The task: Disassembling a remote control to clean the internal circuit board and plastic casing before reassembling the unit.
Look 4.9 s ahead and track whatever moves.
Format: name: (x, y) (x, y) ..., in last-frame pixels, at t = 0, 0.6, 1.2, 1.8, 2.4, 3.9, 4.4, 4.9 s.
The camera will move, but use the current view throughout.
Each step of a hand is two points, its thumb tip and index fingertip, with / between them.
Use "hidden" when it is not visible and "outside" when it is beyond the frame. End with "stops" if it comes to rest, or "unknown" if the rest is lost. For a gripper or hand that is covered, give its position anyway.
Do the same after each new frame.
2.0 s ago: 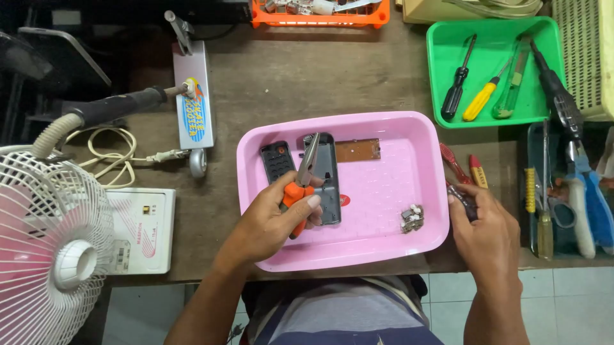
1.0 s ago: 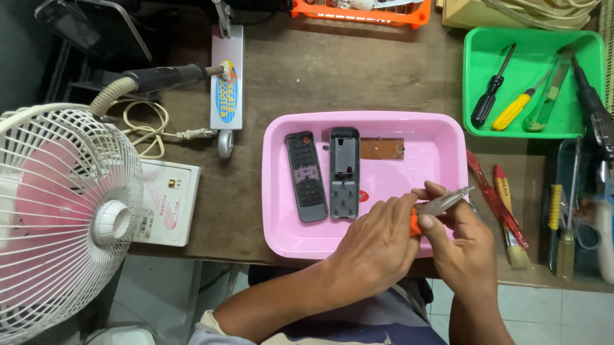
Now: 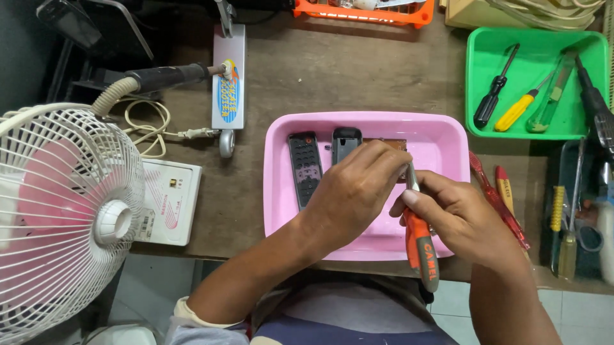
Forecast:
orange-handled needle-nose pliers: (418, 230) (417, 231) (510, 180) (499, 175) (506, 188) stops
black remote back casing: (345, 158) (345, 158) (345, 158) (345, 158) (345, 158) (361, 166) (364, 173) (355, 177)
brown circuit board: (382, 144) (382, 144) (382, 144) (382, 144) (382, 144) (401, 158) (448, 160) (426, 165)
left hand: (399, 165)/(407, 164) (361, 170)/(365, 173) (303, 159)/(317, 158) (307, 141)/(310, 159) (305, 171)/(288, 177) (373, 178)/(340, 165) (379, 181)/(346, 171) (340, 150)/(317, 146)
right hand: (407, 194)/(395, 208) (401, 202)/(382, 198) (499, 168)/(512, 173) (491, 169)/(506, 160) (412, 170)/(412, 150) (423, 179)/(432, 154) (474, 186)/(498, 159) (460, 187)/(474, 160)

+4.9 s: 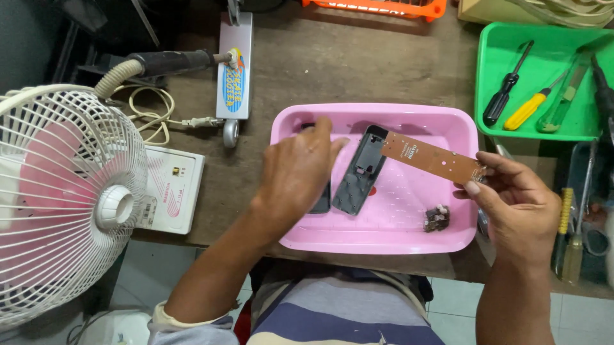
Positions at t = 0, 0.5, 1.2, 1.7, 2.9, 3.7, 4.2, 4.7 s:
black remote back casing: (361, 170) (361, 170) (367, 165) (370, 165) (376, 178) (378, 179) (369, 181) (369, 181)
brown circuit board: (434, 160) (409, 149) (428, 161) (436, 160) (460, 164) (423, 157) (362, 149) (340, 154)
left hand: (346, 142)/(322, 138) (302, 163)/(286, 159) (384, 193)/(343, 169) (380, 182)/(349, 167) (375, 199)/(351, 176) (389, 209)/(356, 166) (300, 156)/(314, 145) (308, 183)/(313, 152)
right hand: (467, 184)/(482, 157) (444, 166)/(457, 136) (444, 195)/(475, 183) (462, 194)/(483, 177) (496, 200)/(512, 179) (460, 179)/(472, 155) (398, 151)/(397, 119) (364, 140)/(357, 119)

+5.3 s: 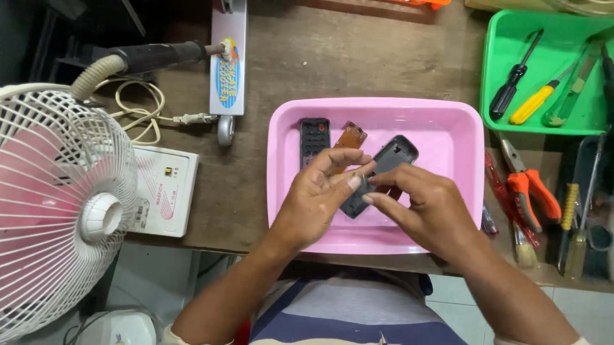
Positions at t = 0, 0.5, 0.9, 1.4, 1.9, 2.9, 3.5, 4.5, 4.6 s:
black remote back casing: (378, 175) (391, 168) (394, 166) (390, 164) (381, 162) (375, 187) (388, 186) (391, 180) (391, 180)
brown circuit board: (343, 151) (361, 117) stops
small metal battery spring: (367, 176) (420, 179) (429, 175) (448, 141) (437, 139) (417, 147) (422, 140) (415, 144) (415, 144)
left hand: (357, 181)/(361, 152) (395, 179)/(385, 155) (403, 177)/(385, 147) (423, 170)/(403, 126) (410, 153)/(410, 100) (414, 170)/(423, 143) (404, 165)/(420, 123) (407, 158)/(419, 114) (406, 155)/(420, 115)
right hand: (369, 196)/(369, 181) (423, 183)/(423, 183) (436, 184)/(439, 175) (457, 143)/(464, 137) (445, 140)/(446, 126) (427, 149)/(418, 145) (432, 146)/(426, 133) (428, 144)/(425, 144) (427, 143)/(424, 143)

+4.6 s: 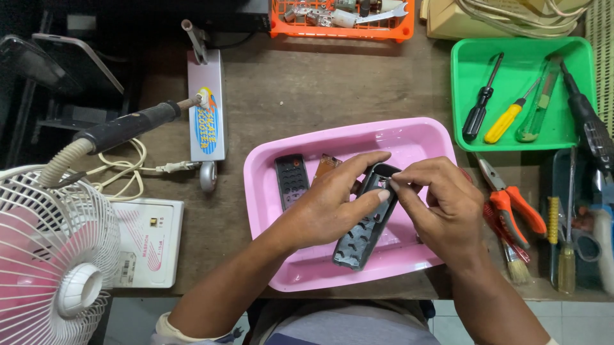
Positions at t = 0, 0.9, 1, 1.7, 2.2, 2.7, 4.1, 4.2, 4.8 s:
black remote back casing: (367, 217) (368, 216) (367, 216) (366, 208) (367, 202) (367, 199) (373, 197) (373, 196) (376, 190)
right hand: (399, 177)/(395, 178) (393, 177)/(397, 178) (391, 180)/(395, 181) (393, 185)/(388, 185) (398, 183)/(388, 188) (399, 183)/(383, 182) (405, 180)/(402, 180) stops

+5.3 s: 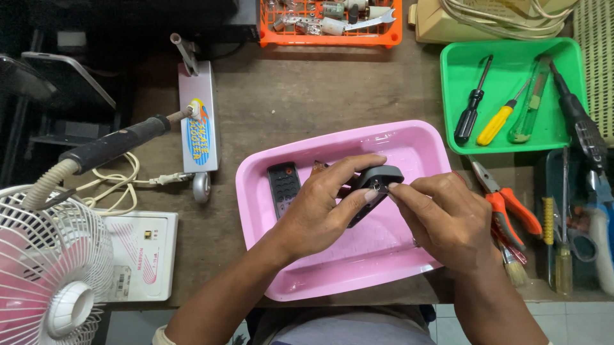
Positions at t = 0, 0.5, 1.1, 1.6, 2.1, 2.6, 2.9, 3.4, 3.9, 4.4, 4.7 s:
black remote back casing: (368, 196) (364, 217) (368, 209) (371, 201) (370, 209) (369, 212) (370, 213) (369, 220) (367, 216) stops
left hand: (371, 191)/(383, 158) (364, 189)/(375, 158) (369, 190)/(379, 155) (369, 192)/(382, 158) (369, 193)/(380, 161) (367, 189)/(379, 162) (367, 191)/(380, 165) (368, 195)/(379, 162) (368, 193)/(376, 161) (368, 198)/(377, 165) (368, 201)/(376, 168)

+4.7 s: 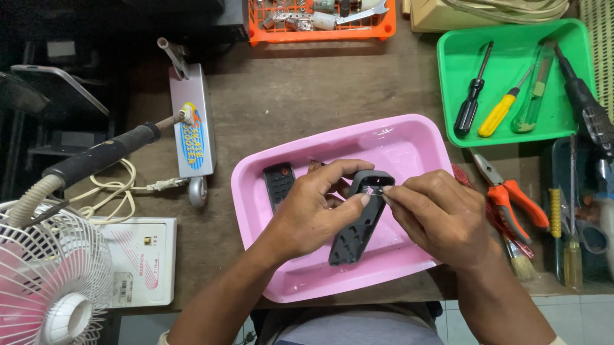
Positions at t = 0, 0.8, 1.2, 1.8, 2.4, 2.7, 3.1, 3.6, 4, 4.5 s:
black remote back casing: (361, 218) (362, 208) (362, 207) (360, 210) (373, 215) (373, 216) (370, 216) (368, 216) (366, 216) (362, 229)
small metal battery spring: (376, 191) (377, 192) (377, 192) (377, 191) (383, 201) (383, 201) (382, 201) (381, 200) (379, 200) (376, 197)
left hand: (363, 200)/(371, 166) (364, 194)/(372, 161) (363, 194)/(372, 162) (360, 200)/(370, 168) (367, 204)/(380, 170) stops
right hand: (391, 187)/(391, 192) (391, 194)/(388, 195) (389, 192)/(388, 194) (388, 201)/(391, 184) (392, 209)/(390, 177) (393, 207)/(390, 179) (391, 207)/(389, 180) (389, 210)/(387, 181) (387, 205)/(386, 180) (390, 201)/(381, 179)

